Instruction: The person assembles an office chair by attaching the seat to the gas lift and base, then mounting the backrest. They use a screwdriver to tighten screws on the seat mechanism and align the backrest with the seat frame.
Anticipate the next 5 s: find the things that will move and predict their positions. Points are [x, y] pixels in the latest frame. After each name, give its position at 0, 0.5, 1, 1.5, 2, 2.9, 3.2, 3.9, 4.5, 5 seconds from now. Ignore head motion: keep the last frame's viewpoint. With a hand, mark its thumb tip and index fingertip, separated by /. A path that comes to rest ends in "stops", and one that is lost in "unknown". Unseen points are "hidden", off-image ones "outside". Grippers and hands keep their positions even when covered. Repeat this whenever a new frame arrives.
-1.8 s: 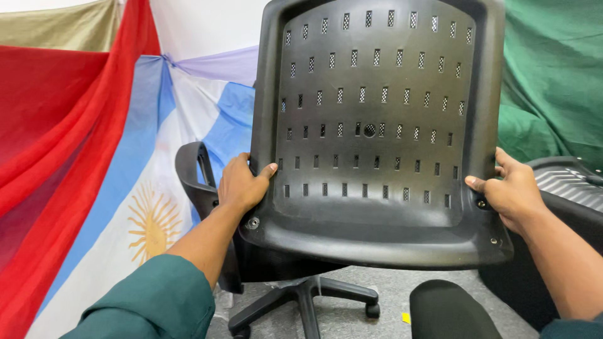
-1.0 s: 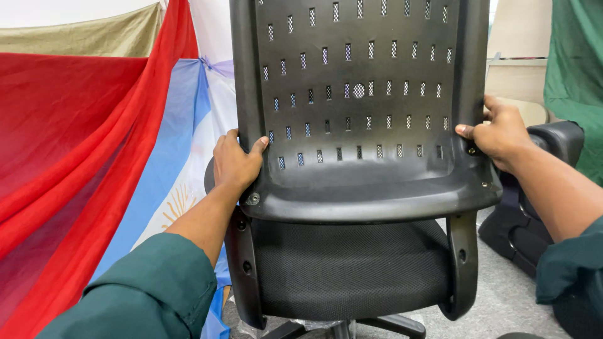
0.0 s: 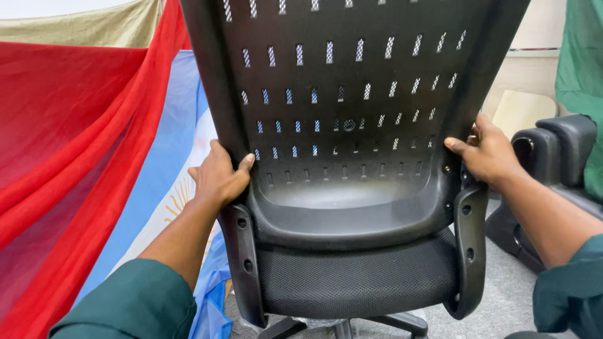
black slotted chair backrest: [347, 108] [341, 129] [341, 138] [338, 140] [338, 142] [330, 145] stops
left hand: [251, 159]/[221, 150] [249, 177]/[221, 167] [247, 184]/[214, 177] [221, 184]/[204, 180] [216, 187]/[194, 179] [315, 208]/[303, 196] [385, 200]/[381, 195] [540, 247]/[540, 242] outside outside
right hand: [448, 142]/[457, 119] [451, 158]/[462, 138] [443, 181]/[469, 130] [447, 189]/[467, 144] [449, 183]/[462, 149] [461, 211]/[470, 201] [484, 226]/[491, 206] outside outside outside

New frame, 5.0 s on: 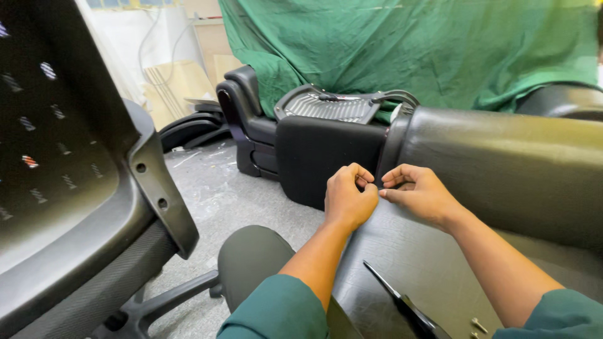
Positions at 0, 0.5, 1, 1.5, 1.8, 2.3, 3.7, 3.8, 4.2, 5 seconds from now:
small metal screw: hidden [468, 314] hidden hidden hidden [438, 282] [371, 212] [366, 208] [330, 194] [211, 187]
left hand: [369, 186]/[367, 183] [411, 230]/[409, 225] [460, 316]/[467, 290] [457, 327]/[464, 319] [446, 307]/[449, 295] [433, 297]/[434, 275] [366, 210]/[371, 206] [361, 206]/[365, 202] [330, 184]/[329, 184] [193, 188]/[198, 186]
right hand: [385, 195]/[386, 184] [437, 233]/[439, 227] [503, 328]/[506, 310] [488, 334]/[496, 325] [468, 308]/[478, 304] [446, 291]/[450, 281] [396, 276]/[403, 274] [392, 275]/[398, 272] [345, 214]/[344, 208] [224, 189]/[227, 187]

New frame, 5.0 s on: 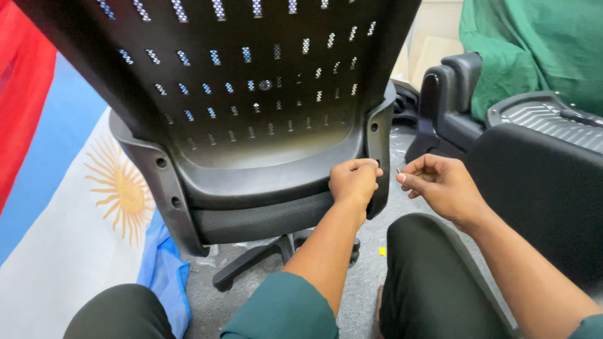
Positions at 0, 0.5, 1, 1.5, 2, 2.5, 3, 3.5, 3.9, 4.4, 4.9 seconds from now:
black slotted chair backrest: [259, 80] [259, 80] [259, 80] [285, 80] [288, 81] [285, 84] [285, 84] [285, 84] [285, 84] [271, 87] [282, 92]
black office chair seat with armrests and wheeled base: [269, 218] [269, 218] [282, 219] [284, 216] [285, 212] [282, 213] [282, 210] [280, 211] [286, 206] stops
small metal screw: [399, 171] [355, 168] [341, 169] [315, 177] [255, 181] [236, 178] [236, 176] hidden hidden hidden hidden
left hand: [372, 165]/[375, 165] [200, 158]/[187, 158] [154, 171]/[169, 183] [201, 181]/[213, 191] [235, 196]/[232, 189] [235, 199]/[234, 186] [208, 184]/[230, 172] [168, 171]/[228, 164] [164, 148]/[161, 150] [223, 146]/[204, 149] [237, 119]/[216, 122]
right hand: [402, 178]/[403, 177] [363, 169]/[358, 169] [346, 170]/[343, 169] [324, 180]/[318, 177] [264, 183]/[258, 179] [241, 183]/[242, 177] [241, 178]/[238, 175] [240, 177]/[250, 166] [250, 179]/[244, 171] [258, 176]/[251, 166] [267, 175]/[260, 164]

